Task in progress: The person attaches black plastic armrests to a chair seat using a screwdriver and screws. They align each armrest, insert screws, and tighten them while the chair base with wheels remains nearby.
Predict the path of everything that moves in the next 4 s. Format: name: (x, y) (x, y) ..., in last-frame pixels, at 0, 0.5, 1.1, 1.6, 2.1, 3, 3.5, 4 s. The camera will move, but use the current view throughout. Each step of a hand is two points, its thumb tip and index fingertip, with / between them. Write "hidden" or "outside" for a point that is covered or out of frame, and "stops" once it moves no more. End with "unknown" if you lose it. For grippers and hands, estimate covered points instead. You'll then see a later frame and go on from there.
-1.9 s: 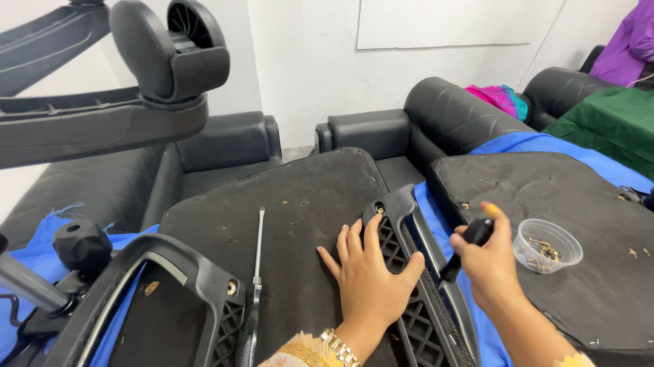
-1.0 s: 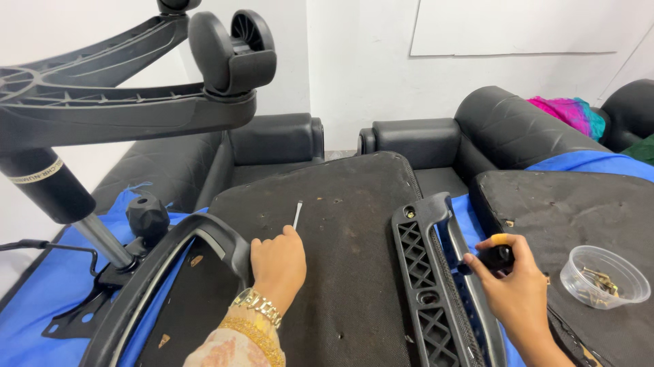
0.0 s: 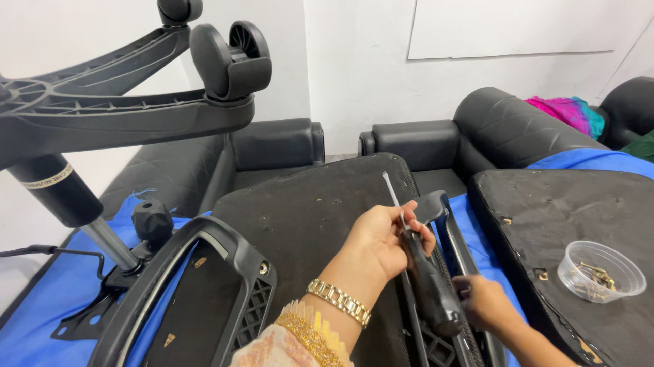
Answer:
long black-handled flathead screwdriver: (415, 250) (424, 186) (439, 133) (427, 117) (418, 124) (413, 120) (412, 118) (417, 114)
left hand: (405, 206)/(414, 203) (392, 177)/(394, 173) (396, 205)/(408, 193) (408, 198)/(419, 196) (416, 198)/(417, 192) (413, 194)/(415, 193) stops
right hand: (455, 297)/(450, 283) (443, 204)/(442, 158) (441, 98)/(471, 46) (420, 85)/(431, 23) (406, 95)/(406, 33) (397, 62)/(406, 29) (384, 62)/(396, 33) (393, 60)/(396, 30)

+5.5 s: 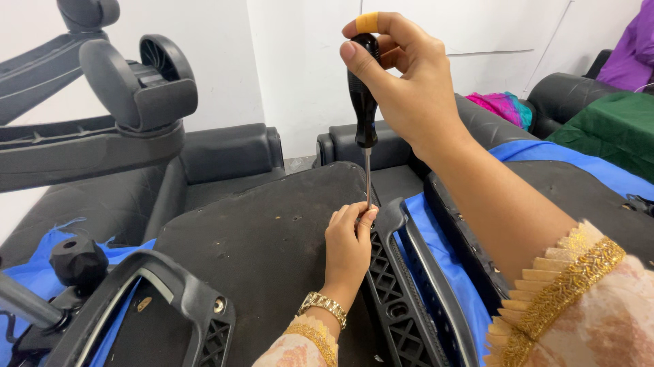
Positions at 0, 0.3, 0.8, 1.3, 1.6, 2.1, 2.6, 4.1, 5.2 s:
long black-handled flathead screwdriver: (366, 131) (373, 131) (347, 137) (355, 142) (351, 138) (355, 133) (361, 132) (352, 136) (476, 350)
left hand: (376, 209)/(374, 211) (373, 209)/(372, 211) (374, 209)/(373, 210) (366, 216)/(371, 191) (370, 156)/(375, 143) (371, 133)/(366, 144) (384, 125)/(371, 139) (364, 137)/(373, 138) (402, 257)/(365, 210)
right hand: (342, 50)/(347, 34) (356, 44)/(365, 34) (313, 73)/(310, 47) (322, 72)/(324, 53) (321, 80)/(319, 61) (329, 77)/(334, 53) (345, 69)/(340, 36) (325, 98)/(322, 51) (415, 276)/(416, 286)

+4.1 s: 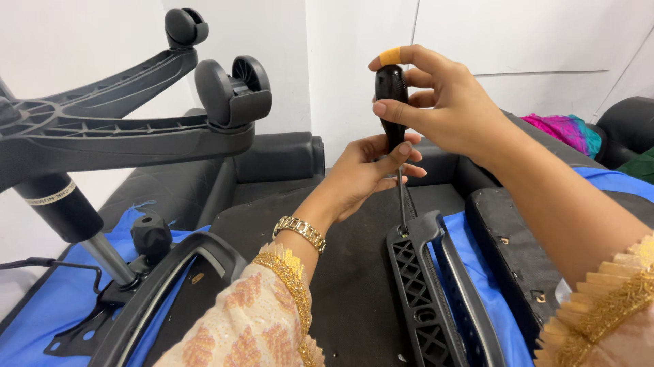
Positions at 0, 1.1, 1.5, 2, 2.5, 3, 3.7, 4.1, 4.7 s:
long black-handled flathead screwdriver: (396, 145) outside (478, 353) hidden hidden hidden hidden hidden (491, 306)
black plastic lattice armrest: (189, 285) (189, 285) (189, 285) (189, 285) (189, 285) (189, 285) (189, 285) outside outside
black plastic lattice armrest: (434, 311) (447, 325) (442, 321) (434, 321) (398, 311) (409, 325) (422, 320) (422, 322) (417, 295)
black chair seat cushion: (327, 280) (327, 280) (327, 280) (305, 304) (283, 298) (298, 310) (305, 318) (308, 327) (335, 255)
left hand: (408, 147)/(416, 149) (434, 268)/(400, 218) (434, 264)/(399, 215) (437, 269)/(384, 224) (417, 231)/(375, 199) (425, 266)/(373, 222) (281, 311)/(230, 261) (258, 325)/(217, 341) (187, 281)/(143, 285)
right hand: (376, 109)/(376, 67) (446, 288)/(445, 299) (440, 273)/(437, 299) (419, 271)/(410, 288) (413, 252)/(405, 266) (415, 272)/(409, 287) (423, 282)/(414, 294) (428, 274)/(421, 288) (446, 264)/(452, 278)

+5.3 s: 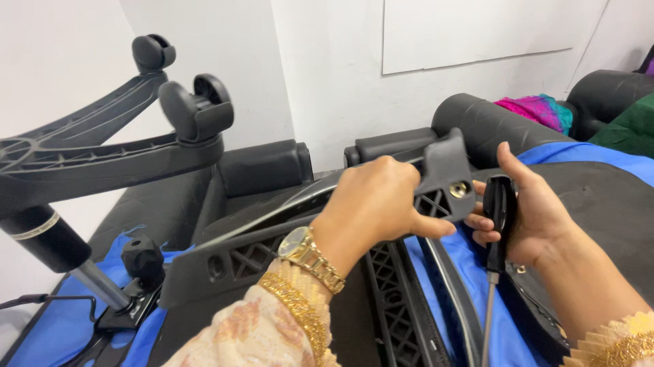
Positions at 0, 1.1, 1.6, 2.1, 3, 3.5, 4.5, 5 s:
long black-handled flathead screwdriver: (496, 260) outside outside outside (471, 289) (473, 338) outside outside
black plastic lattice armrest: (312, 229) (595, 205) (592, 212) (593, 212) (580, 248) stops
black plastic lattice armrest: (407, 298) (407, 298) (407, 298) (407, 298) (399, 312) (406, 298) outside outside
black chair seat cushion: (271, 285) (271, 285) (271, 285) (271, 285) (340, 350) (290, 321) (325, 333) (341, 354)
left hand: (446, 238)/(399, 199) (609, 259)/(601, 216) (600, 256)/(590, 235) (629, 229)/(617, 218) outside outside (147, 356)/(180, 341) (188, 307)/(209, 308)
right hand: (503, 147)/(466, 179) outside outside outside (406, 243)/(427, 206) (415, 251)/(428, 286) (484, 331)/outside outside

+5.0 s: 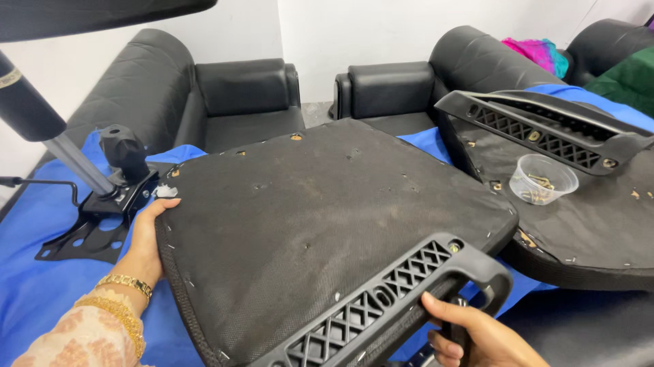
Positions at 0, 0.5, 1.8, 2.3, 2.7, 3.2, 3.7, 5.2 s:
long black-handled flathead screwdriver: (450, 342) hidden (466, 203) (473, 208) (485, 216) (449, 197) (467, 215) (482, 224)
black plastic lattice armrest: (388, 301) hidden (382, 338) stops
black chair seat cushion: (322, 224) (325, 226) (359, 225) stops
left hand: (174, 199)/(195, 205) (234, 198)/(191, 190) (428, 295)/(396, 248) (429, 292)/(401, 249) (431, 299)/(400, 255) (428, 297)/(398, 256) unknown

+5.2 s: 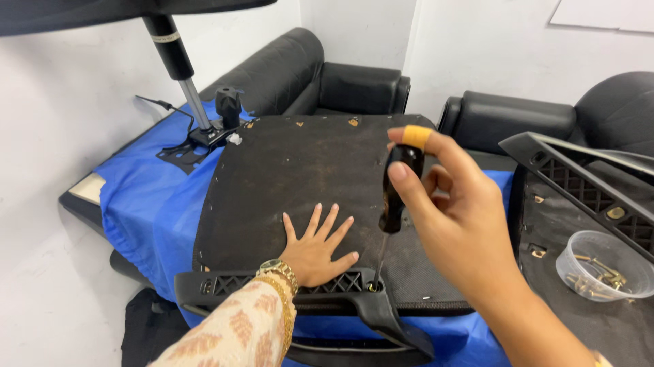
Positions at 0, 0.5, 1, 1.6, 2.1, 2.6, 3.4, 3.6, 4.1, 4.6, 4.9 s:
long black-handled flathead screwdriver: (391, 217) (375, 220) (378, 217) (389, 218) (393, 222) (388, 219) (382, 226) stops
left hand: (356, 256)/(349, 219) (330, 220)/(329, 203) (329, 226)/(329, 205) (327, 228)/(326, 206) (330, 226)/(328, 202) (357, 251)/(356, 238) (361, 273)/(324, 226) stops
right hand: (393, 171)/(395, 142) (371, 167)/(375, 146) (373, 163)/(374, 143) (385, 167)/(400, 151) (416, 166)/(445, 151) (420, 162)/(446, 149) (383, 185)/(404, 166) (387, 180)/(397, 165) (395, 187)/(400, 167) (391, 185)/(400, 165) (386, 178)/(399, 161)

